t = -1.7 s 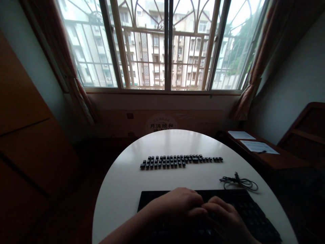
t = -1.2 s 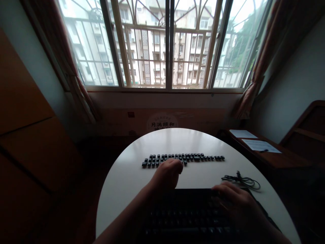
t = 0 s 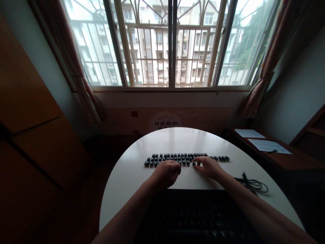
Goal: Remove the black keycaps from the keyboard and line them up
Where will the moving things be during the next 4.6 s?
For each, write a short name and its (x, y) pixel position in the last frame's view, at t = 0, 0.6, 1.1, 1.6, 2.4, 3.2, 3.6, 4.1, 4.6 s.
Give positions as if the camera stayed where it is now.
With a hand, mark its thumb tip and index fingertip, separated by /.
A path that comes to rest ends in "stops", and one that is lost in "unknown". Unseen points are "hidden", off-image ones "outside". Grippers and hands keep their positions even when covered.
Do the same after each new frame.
metal keycap puller: (200, 164) (199, 164) (199, 160) (248, 174) (228, 203) (226, 202) stops
left hand: (176, 172)/(179, 177) (175, 172)/(179, 177) (176, 173)/(178, 177) (178, 177)/(180, 181) (182, 173)/(172, 182) (185, 178)/(176, 186) (185, 179)/(176, 186) stops
right hand: (196, 166)/(193, 163) (195, 165)/(191, 163) (198, 158)/(194, 158) (265, 158)/(238, 163) (223, 194)/(223, 201) (219, 192)/(221, 198) (220, 192)/(222, 199) (220, 191)/(220, 198) (218, 190)/(220, 197)

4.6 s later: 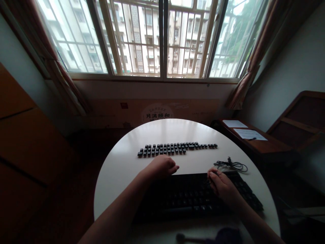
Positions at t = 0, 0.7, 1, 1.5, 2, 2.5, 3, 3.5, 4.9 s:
metal keycap puller: (213, 182) (211, 185) (215, 181) (210, 186) (211, 181) (211, 177) (207, 196) hidden (199, 156)
small black keycap: hidden hidden (205, 184) hidden hidden hidden (197, 189) hidden (194, 155)
left hand: (178, 168)/(169, 174) (178, 169)/(169, 174) (178, 169)/(169, 174) (187, 181)/(180, 182) (193, 188)/(188, 184) (189, 179)/(185, 179) (197, 199)/(191, 196) (203, 204)/(197, 203) (186, 188)/(184, 188)
right hand: (207, 173)/(209, 179) (208, 180)/(207, 187) (213, 174)/(213, 181) (208, 189)/(205, 192) unknown

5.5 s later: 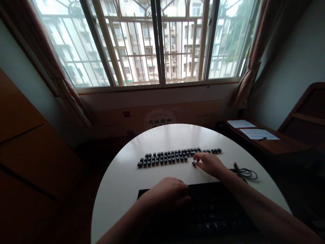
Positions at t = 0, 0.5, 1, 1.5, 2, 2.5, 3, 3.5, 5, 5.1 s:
metal keycap puller: (200, 162) (199, 163) (198, 161) hidden hidden hidden (232, 182) (230, 190) stops
small black keycap: (194, 163) (193, 164) (192, 160) (190, 159) stops
left hand: (187, 202)/(188, 202) (187, 203)/(186, 202) (187, 203)/(185, 202) (187, 203)/(185, 203) (187, 203)/(185, 202) (186, 203)/(185, 202) (193, 203)/(196, 193) (196, 205)/(200, 187) stops
right hand: (197, 163)/(194, 161) (195, 164)/(192, 164) (194, 161)/(191, 160) (194, 161)/(189, 157) (194, 162)/(189, 158) (197, 149)/(192, 148) (226, 181)/(221, 179) (221, 186)/(222, 193) (229, 183)/(226, 190) (229, 183)/(227, 190)

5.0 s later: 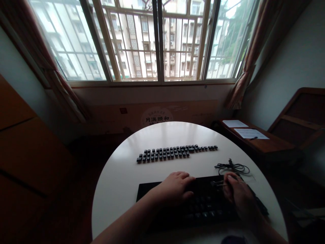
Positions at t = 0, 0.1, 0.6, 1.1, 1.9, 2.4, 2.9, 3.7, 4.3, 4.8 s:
metal keycap puller: (226, 184) (226, 185) (210, 200) (216, 192) (212, 208) hidden hidden (201, 156) stops
wider black keycap: (213, 184) (213, 185) (196, 186) (198, 191) (201, 200) (204, 205) (203, 197) (194, 156) stops
left hand: (193, 197)/(198, 181) (193, 197)/(198, 180) (199, 199)/(201, 188) (199, 196)/(197, 192) (205, 214)/(195, 206) (208, 221)/(198, 213) (203, 206)/(198, 201) (183, 186)/(179, 187) (181, 184)/(178, 183) (181, 184)/(178, 184)
right hand: (225, 176)/(223, 183) (226, 176)/(223, 182) (209, 201)/(208, 209) (218, 200)/(215, 206) (214, 209)/(208, 204) (209, 211)/(206, 210) (212, 202)/(206, 199) (196, 159)/(194, 157) (196, 160)/(193, 157) (196, 157)/(194, 157)

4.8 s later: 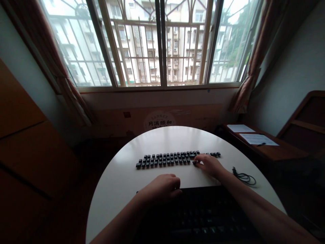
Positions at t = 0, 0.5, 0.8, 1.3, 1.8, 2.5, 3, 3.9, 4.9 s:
metal keycap puller: (201, 162) (201, 162) (202, 160) (204, 157) (204, 156) (203, 158) (203, 159) (202, 160) (202, 164)
right hand: (197, 164)/(195, 163) (197, 163)/(193, 161) (198, 159)/(194, 158) (200, 154)/(196, 154) (201, 154)/(196, 154) (200, 155)/(195, 156) (199, 156)/(195, 157) (198, 158)/(194, 159) (198, 162)/(192, 163)

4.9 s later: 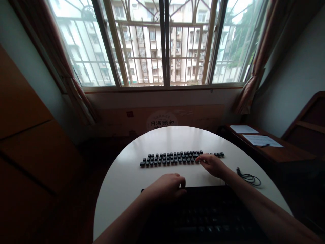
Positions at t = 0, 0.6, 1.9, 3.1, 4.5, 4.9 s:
metal keycap puller: (206, 163) (205, 164) (205, 166) (205, 168) (208, 160) (209, 158)
left hand: (184, 194)/(185, 191) (184, 195)/(184, 190) (184, 196)/(185, 191) (184, 197)/(184, 191) (182, 193)/(183, 188) (175, 192)/(174, 189)
right hand: (201, 162)/(196, 163) (200, 163)/(195, 165) (201, 165)/(195, 166) (200, 167)/(195, 168) (202, 155)/(197, 157) (209, 148)/(200, 156)

